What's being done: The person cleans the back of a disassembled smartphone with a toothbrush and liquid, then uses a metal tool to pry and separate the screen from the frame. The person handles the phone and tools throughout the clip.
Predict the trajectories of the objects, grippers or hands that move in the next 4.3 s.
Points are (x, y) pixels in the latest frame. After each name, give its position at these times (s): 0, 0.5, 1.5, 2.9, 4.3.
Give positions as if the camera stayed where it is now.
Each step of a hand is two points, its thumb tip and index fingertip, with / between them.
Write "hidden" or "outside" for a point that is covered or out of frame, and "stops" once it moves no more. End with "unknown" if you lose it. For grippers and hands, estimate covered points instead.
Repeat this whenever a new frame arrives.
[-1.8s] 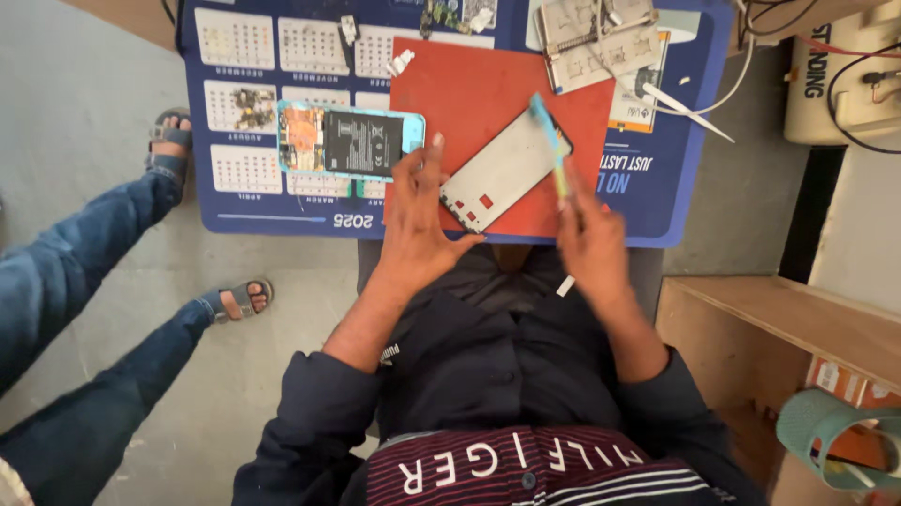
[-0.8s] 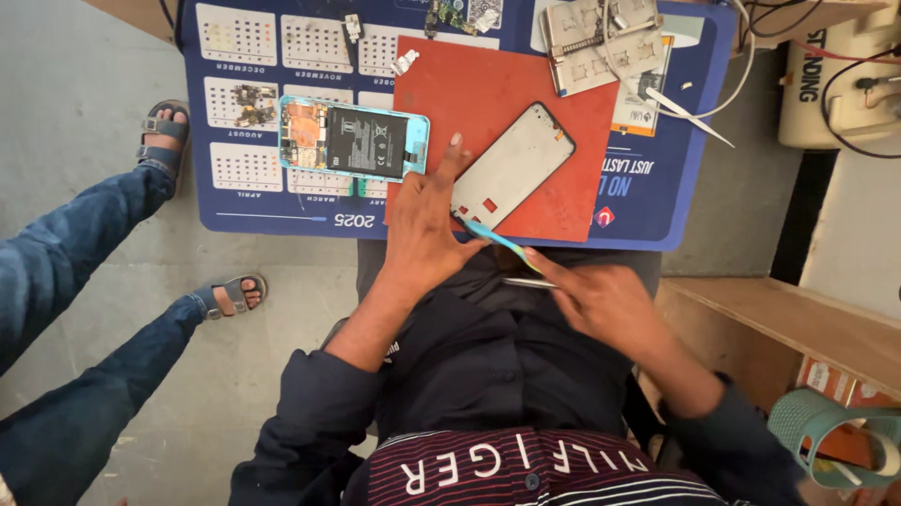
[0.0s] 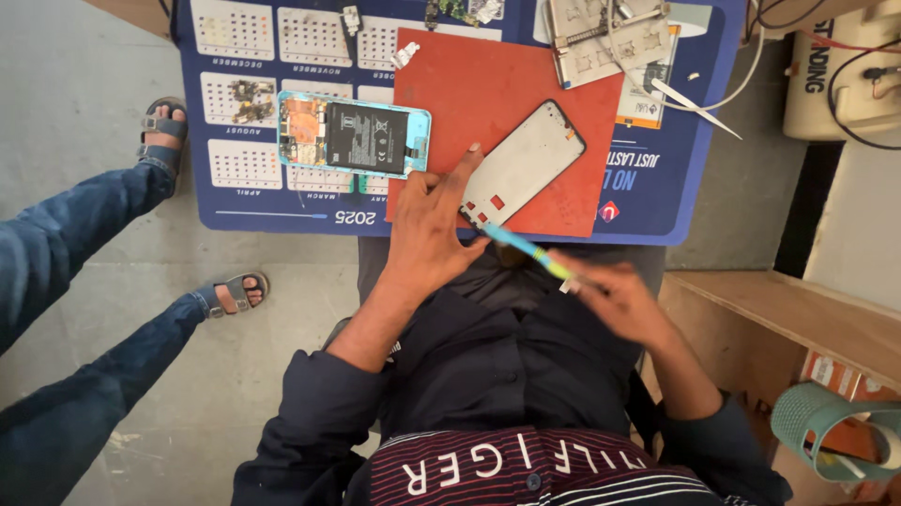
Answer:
blue and green toothbrush: (541, 257) (596, 205) (647, 176) (635, 163) (633, 157)
metal tweezers used for prying: (564, 266) (618, 247) (646, 204) (589, 183) hidden
left hand: (484, 238)/(475, 147) (479, 239)/(470, 149) (474, 232)/(484, 165) (476, 244)/(479, 164) (478, 243)/(475, 161)
right hand: (573, 282)/(562, 253) (599, 254)/(593, 227) (651, 213)/(658, 186) (594, 198)/(593, 177) (622, 182)/(634, 150)

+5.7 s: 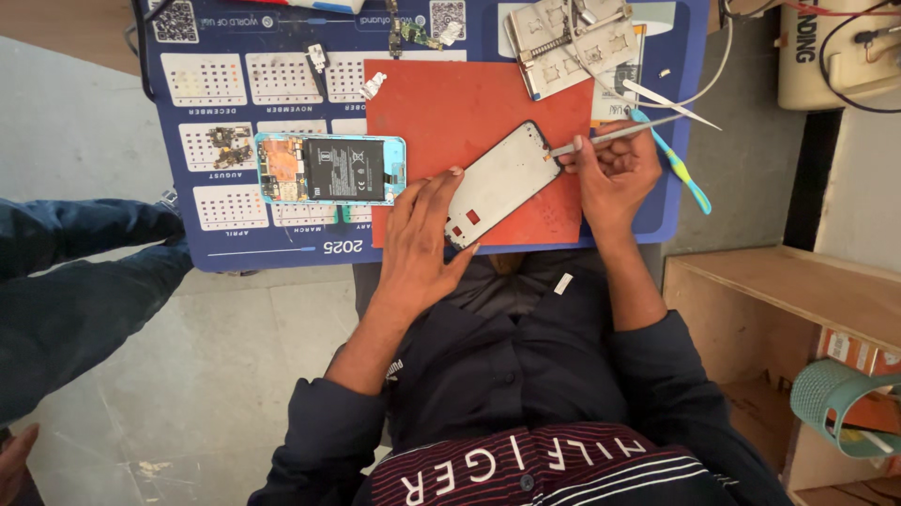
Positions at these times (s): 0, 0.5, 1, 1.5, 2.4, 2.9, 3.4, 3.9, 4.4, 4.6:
metal tweezers used for prying: (614, 135) (612, 144) (607, 140) (607, 142) (608, 148) (606, 151) (613, 160) (608, 157) (603, 165) (603, 167)
right hand: (580, 135)/(599, 129) (576, 139)/(597, 131) (572, 135)/(593, 127) (569, 136)/(592, 128) (569, 142)/(589, 138) (568, 144)/(590, 140) (572, 143)/(592, 141) (567, 147)/(582, 148) (567, 150)/(581, 153) (567, 152)/(580, 155)

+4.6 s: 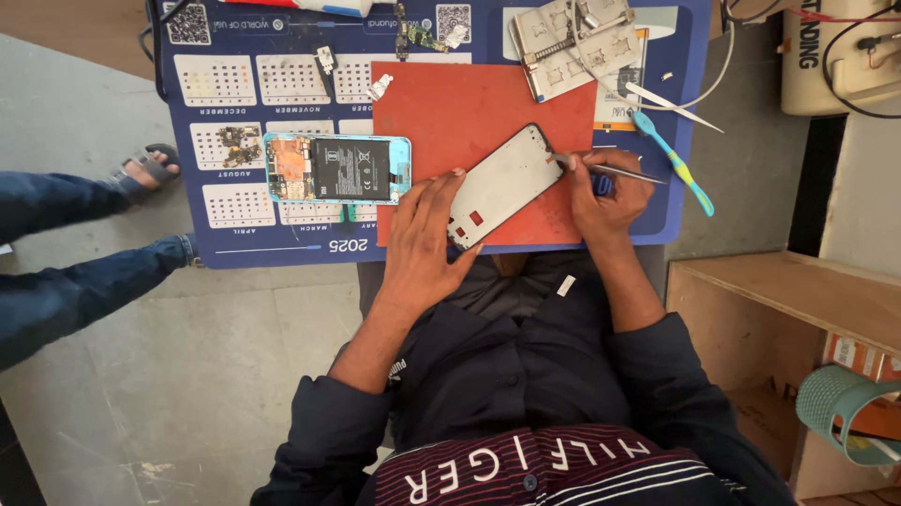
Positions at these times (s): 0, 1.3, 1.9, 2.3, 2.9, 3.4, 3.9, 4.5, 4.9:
phone screen and frame assembly: (503, 187) (502, 186) (458, 161) (455, 172) (458, 180) (457, 179) (456, 179) (467, 178) (485, 164)
metal tweezers used for prying: (608, 169) (600, 180) (638, 158) (633, 159) (627, 158) (622, 159) (592, 158) (589, 161) (581, 152)
left hand: (475, 246)/(458, 172) (474, 245)/(457, 173) (416, 240)/(435, 176) (404, 246)/(466, 192) (406, 251)/(472, 200) (406, 251)/(470, 199) (404, 247)/(468, 197) (414, 243)/(467, 197) (470, 231)/(486, 174)
right hand: (573, 153)/(586, 157) (567, 158)/(577, 164) (604, 135)/(624, 137) (597, 140)/(614, 141) (592, 140)/(608, 141) (581, 143)/(597, 142) (556, 150)/(564, 141) (570, 143)/(572, 141) (550, 156)/(560, 125)

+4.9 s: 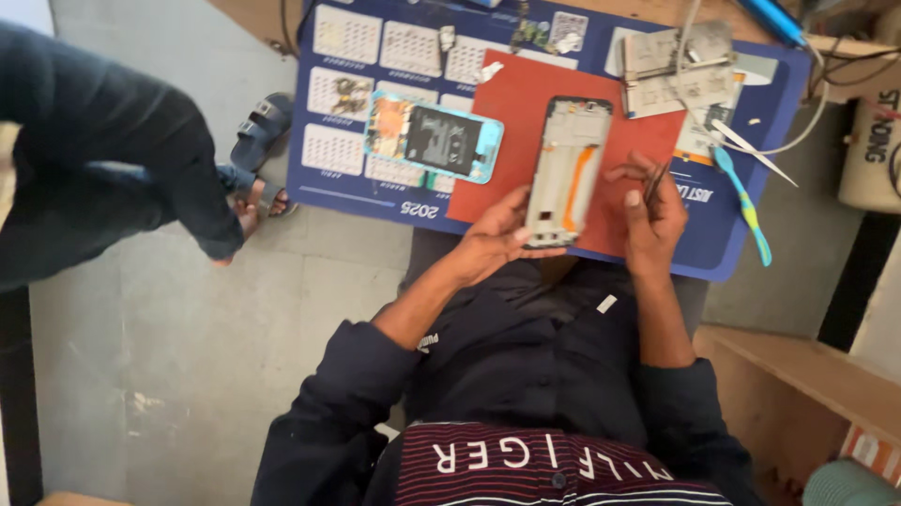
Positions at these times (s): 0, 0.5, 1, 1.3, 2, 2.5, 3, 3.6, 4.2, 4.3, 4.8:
phone screen and frame assembly: (567, 171) (600, 181) (595, 179) stops
metal tweezers used for prying: (655, 184) (663, 176) (651, 161) (650, 166) (644, 173) (641, 177) (633, 175) stops
left hand: (532, 234)/(557, 185) (562, 206)/(560, 154) (566, 222)/(550, 215) (529, 205)/(482, 141) (520, 220)/(491, 156) (547, 247)/(524, 247) (544, 244)/(526, 245) (542, 243)/(528, 242) (542, 245)/(535, 237) (540, 243)/(534, 235) (537, 238)/(536, 201)
right hand: (623, 182)/(639, 155) (643, 170)/(645, 143) (637, 156)/(636, 144) (633, 160)/(639, 150) (631, 170)/(636, 161) (631, 173)/(636, 166) (626, 172)/(632, 164) stops

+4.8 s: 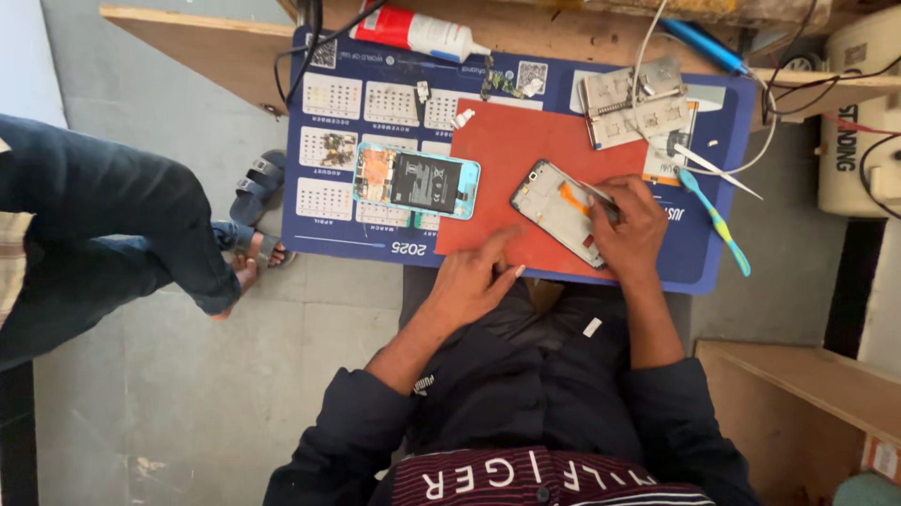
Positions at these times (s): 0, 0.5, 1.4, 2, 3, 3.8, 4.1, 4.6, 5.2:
light blue phone body with battery: (417, 180) (417, 180) (417, 180) (417, 180) (417, 180) (417, 180) (417, 180) (417, 180) (411, 208)
left hand: (519, 266)/(514, 231) (521, 268)/(506, 273) (518, 266)/(518, 253) (517, 266)/(519, 256) (520, 268)/(520, 259) (491, 242)/(493, 222) (465, 218)/(434, 165) (483, 228)/(443, 173) (463, 229)/(431, 163)

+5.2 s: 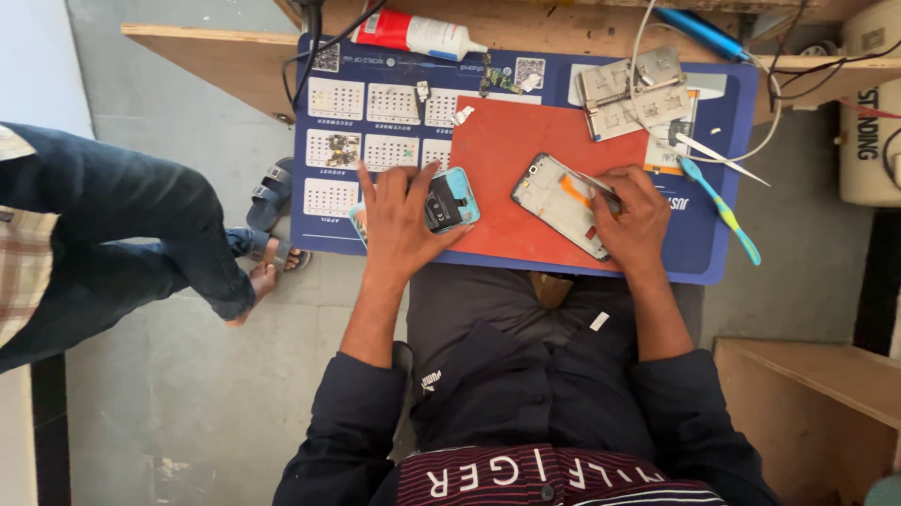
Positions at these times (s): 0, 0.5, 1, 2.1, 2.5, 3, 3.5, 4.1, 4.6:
metal tweezers used for prying: (601, 187) (600, 188) (600, 190) (527, 220) (536, 218) (507, 241) (535, 236) (515, 245) (571, 253)
light blue phone body with battery: (414, 208) (390, 236) (404, 241) (455, 276) (459, 278) (451, 263) (463, 272) (474, 288) (471, 278)
left hand: (468, 228)/(434, 164) (331, 208)/(405, 159) (345, 205)/(421, 159) (449, 208)/(519, 232) (464, 218)/(518, 250) (462, 211)/(508, 252) (478, 224)/(517, 255) (495, 235)/(524, 274) (485, 230)/(535, 272)
right hand: (594, 187)/(596, 180) (593, 188)/(596, 180) (596, 190)/(598, 184) (528, 234)/(525, 218) (532, 228)/(530, 214) (517, 246)/(510, 234) (524, 243)/(530, 219) (512, 246)/(509, 232) (555, 252)/(542, 239)

